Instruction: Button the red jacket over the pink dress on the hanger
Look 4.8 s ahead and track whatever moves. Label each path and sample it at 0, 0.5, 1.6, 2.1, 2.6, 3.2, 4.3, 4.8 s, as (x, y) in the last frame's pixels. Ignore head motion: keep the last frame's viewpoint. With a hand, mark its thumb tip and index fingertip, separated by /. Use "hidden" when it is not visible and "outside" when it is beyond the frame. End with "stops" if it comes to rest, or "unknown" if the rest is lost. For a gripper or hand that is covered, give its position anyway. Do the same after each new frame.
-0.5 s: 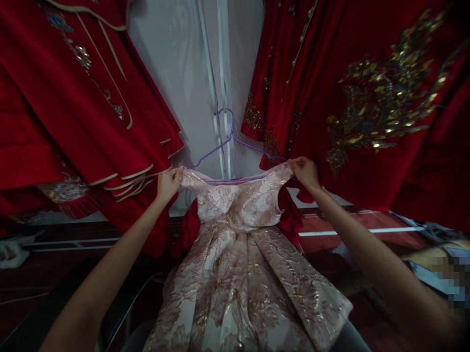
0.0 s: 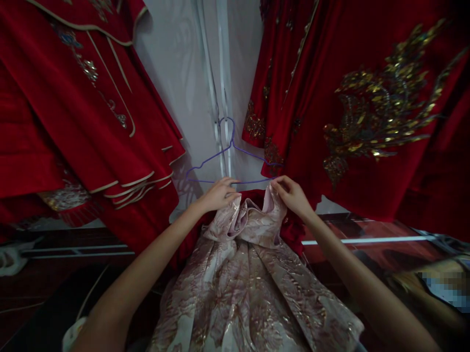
red jacket with ornate clasps: (291, 230) (291, 230) (291, 230) (291, 230) (291, 230) (291, 230) (291, 230) (220, 231)
left hand: (238, 196)/(237, 199) (240, 207)/(234, 212) (240, 209)/(235, 214) (242, 208)/(240, 211) (238, 207)/(237, 212) (249, 205)/(248, 209) (192, 170)/(194, 176) unknown
right hand: (274, 183)/(273, 185) (297, 183)/(298, 183) (283, 174)/(283, 176) unknown

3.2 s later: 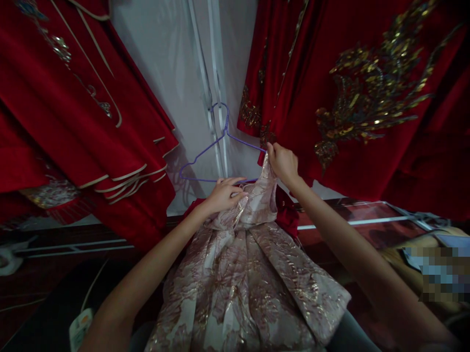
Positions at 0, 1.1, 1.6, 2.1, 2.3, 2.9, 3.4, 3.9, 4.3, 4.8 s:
red jacket with ornate clasps: (287, 215) (287, 215) (218, 221) (180, 224) (177, 214) (198, 203) (186, 201) (186, 203) (187, 202) (223, 164)
left hand: (247, 195)/(246, 199) (187, 162)/(189, 168) unknown

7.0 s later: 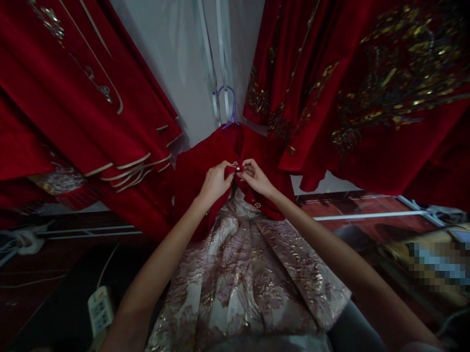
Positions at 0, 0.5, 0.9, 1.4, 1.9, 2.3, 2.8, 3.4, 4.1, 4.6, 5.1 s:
left hand: (232, 174)/(233, 169) (232, 174)/(229, 170) (223, 175)/(221, 170) (232, 175)/(233, 170) (234, 173)/(234, 171) (234, 175)/(234, 175) (238, 175)/(238, 173) (239, 185)/(244, 185) (204, 186)/(208, 184) (211, 188)/(209, 185) (207, 198)/(208, 196)
right hand: (239, 174)/(243, 167) (240, 168)/(244, 163) (238, 171)/(240, 165) (240, 170)/(240, 165) (238, 170)/(239, 167) (237, 172)/(238, 167) (234, 201)/(239, 170) (244, 204)/(242, 187) (215, 186)/(216, 179) (214, 185)/(212, 179) (239, 198)/(236, 195)

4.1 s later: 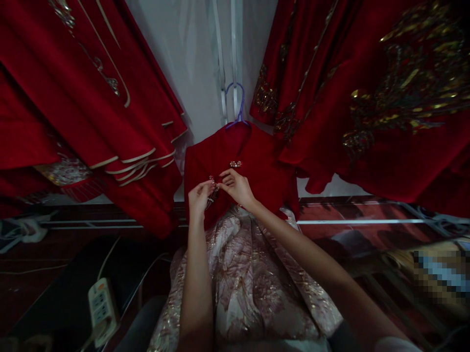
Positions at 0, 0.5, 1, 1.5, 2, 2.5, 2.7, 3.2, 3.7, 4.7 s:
left hand: (208, 183)/(212, 182) (215, 186)/(212, 182) (211, 196)/(212, 194) (217, 210)/(220, 197) (225, 205)/(223, 206) (221, 212)/(220, 210) (225, 213)/(221, 208) (226, 209)/(223, 207) (219, 213)/(218, 205) (231, 219)/(232, 217)
right hand: (219, 184)/(221, 177) (218, 183)/(217, 177) (243, 198)/(240, 194) (244, 209)/(241, 200) (243, 213)/(246, 209) (225, 216)/(227, 208) (227, 207)/(226, 203) (227, 205)/(225, 202) (236, 213)/(234, 206) (231, 219)/(236, 210)

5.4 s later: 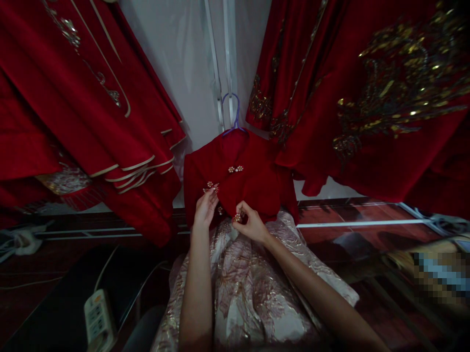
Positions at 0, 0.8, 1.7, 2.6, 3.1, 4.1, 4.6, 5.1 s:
red jacket with ornate clasps: (238, 182) (239, 182) (239, 181) (246, 183) (245, 189) (244, 153) (259, 166) (308, 195)
pink brocade dress: (242, 277) (242, 277) (242, 277) (242, 277) (242, 277) (242, 277) (253, 260) (252, 260)
left hand: (213, 190)/(216, 186) (212, 189)/(216, 186) (223, 175)/(233, 172) (237, 170)/(242, 171) (208, 166)/(202, 145) (192, 152)/(191, 154) (201, 185)/(200, 186) (208, 196)/(207, 191)
right hand: (236, 223)/(239, 216) (235, 224)/(238, 217) (244, 217)/(243, 217) (258, 204)/(255, 193) (226, 165)/(247, 152) (280, 145)/(280, 144) (279, 137)/(289, 146) (281, 154)/(282, 158)

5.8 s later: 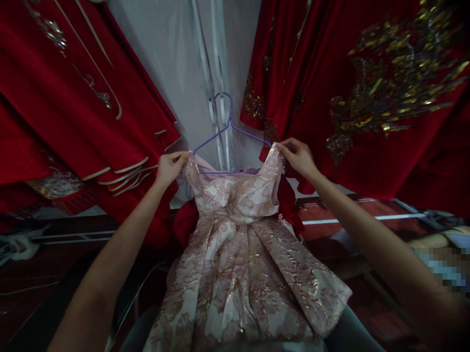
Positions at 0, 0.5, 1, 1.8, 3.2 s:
purple wire hanger: (230, 138) (230, 138) (229, 140) (217, 140) (229, 138)
left hand: (187, 155)/(187, 154) (211, 186)/(213, 188) (239, 187)/(237, 188) (216, 184)/(216, 185) (175, 167)/(177, 169)
right hand: (280, 145)/(278, 148) (275, 191)/(275, 192) (283, 172)/(283, 173) (295, 180)/(295, 181) (270, 144)/(276, 151)

